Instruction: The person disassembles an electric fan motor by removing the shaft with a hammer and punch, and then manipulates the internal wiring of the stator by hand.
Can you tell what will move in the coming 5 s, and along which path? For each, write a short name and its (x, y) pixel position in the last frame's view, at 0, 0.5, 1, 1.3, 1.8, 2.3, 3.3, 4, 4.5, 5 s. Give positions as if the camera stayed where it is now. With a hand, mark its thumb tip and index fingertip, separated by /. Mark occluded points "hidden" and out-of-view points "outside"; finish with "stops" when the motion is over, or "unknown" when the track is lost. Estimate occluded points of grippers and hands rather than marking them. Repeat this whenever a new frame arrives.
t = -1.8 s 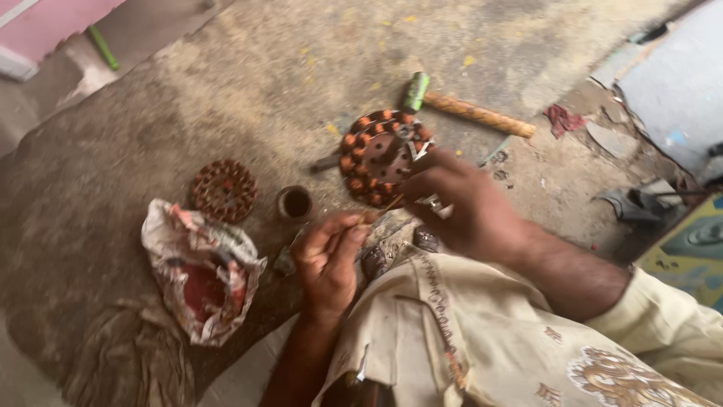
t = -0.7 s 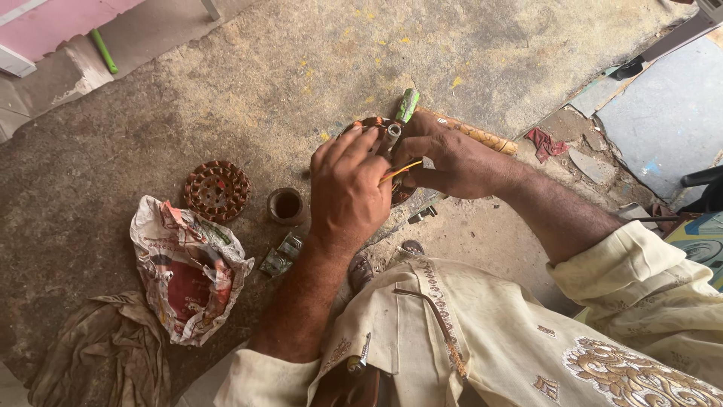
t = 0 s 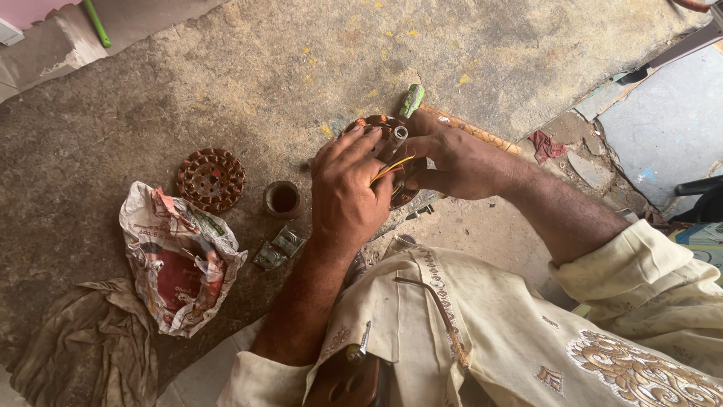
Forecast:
copper-wound stator with metal shaft: (380, 162) (376, 161) (374, 160) (379, 162) (370, 151) stops
bunch of yellow, red and black lead wires: (392, 168) (400, 186) (399, 190) (395, 186) (382, 176) (402, 175) (399, 183) (411, 192) (426, 212) (426, 218)
left hand: (388, 170)/(381, 172) (405, 191)/(392, 183) (401, 188)/(393, 181) (398, 192)/(391, 183) (382, 194)/(379, 182) (394, 190)/(397, 182) (390, 198)/(396, 191) (396, 199)/(406, 196) (419, 213)/(424, 209) (423, 225)/(421, 218)
right hand: (406, 186)/(382, 158) (405, 181)/(391, 170) (399, 179)/(387, 168) (406, 166)/(400, 161) (396, 203)/(388, 186) (421, 175)/(424, 180) (428, 172)/(424, 177) (435, 183)/(428, 179) (437, 212)/(434, 204) (436, 219)/(445, 232)

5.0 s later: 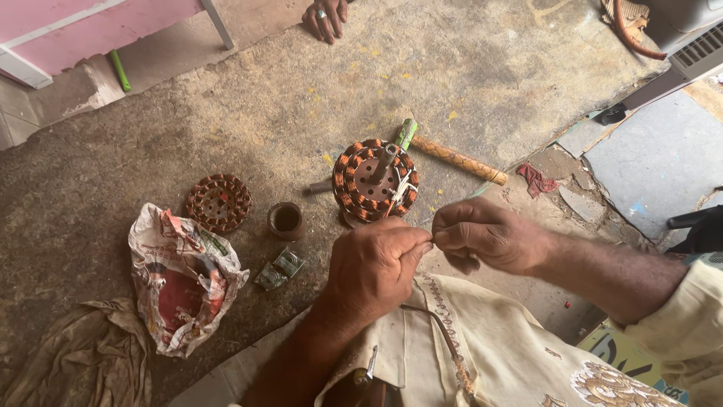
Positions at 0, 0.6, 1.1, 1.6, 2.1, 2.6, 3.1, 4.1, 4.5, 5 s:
copper-wound stator with metal shaft: (375, 181) (375, 181) (375, 181) (375, 181) (399, 187) (401, 187) (403, 186) stops
bunch of yellow, red and black lead wires: (430, 239) (428, 238) (418, 214) (423, 200) (424, 194) stops
left hand: (428, 244)/(426, 238) (421, 244)/(417, 240) (420, 226)/(421, 223) (421, 202)/(417, 200) (411, 193)/(403, 167) (416, 191)/(410, 172) (416, 191)/(412, 173) (407, 191)/(414, 175) (407, 189)/(411, 174) (406, 185)/(414, 172)
right hand: (439, 240)/(447, 254) (433, 247)/(435, 239) (433, 233)/(424, 218) (424, 215)/(431, 208) (436, 203)/(448, 212) (436, 197)/(440, 198) (427, 195)/(428, 190) (430, 189)/(434, 191) (418, 191)/(418, 188) (428, 190)/(433, 185)

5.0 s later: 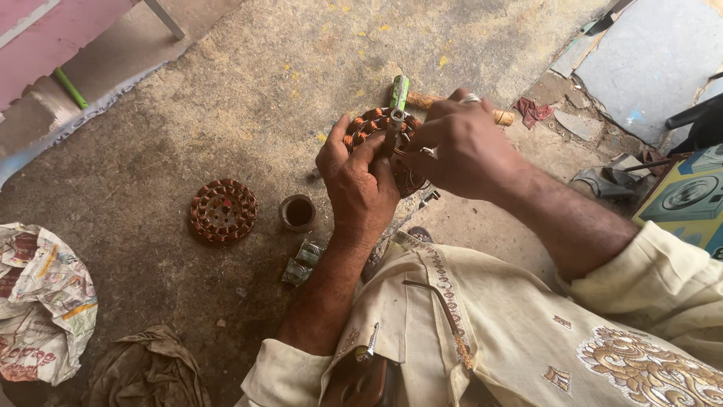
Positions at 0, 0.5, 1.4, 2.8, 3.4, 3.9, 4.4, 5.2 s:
left hand: (382, 156)/(387, 140) (378, 158)/(381, 139) (375, 159)/(377, 137) (388, 141)/(382, 131) (389, 144)/(385, 135) (391, 145)/(387, 134) (390, 143)/(382, 121) (388, 106)/(384, 108)
right hand: (407, 157)/(411, 150) (392, 157)/(392, 156) (388, 158)/(393, 153) (391, 158)/(399, 162) (393, 166)/(405, 167) (401, 160)/(408, 154) (393, 162)/(404, 161) (391, 168)/(390, 159)

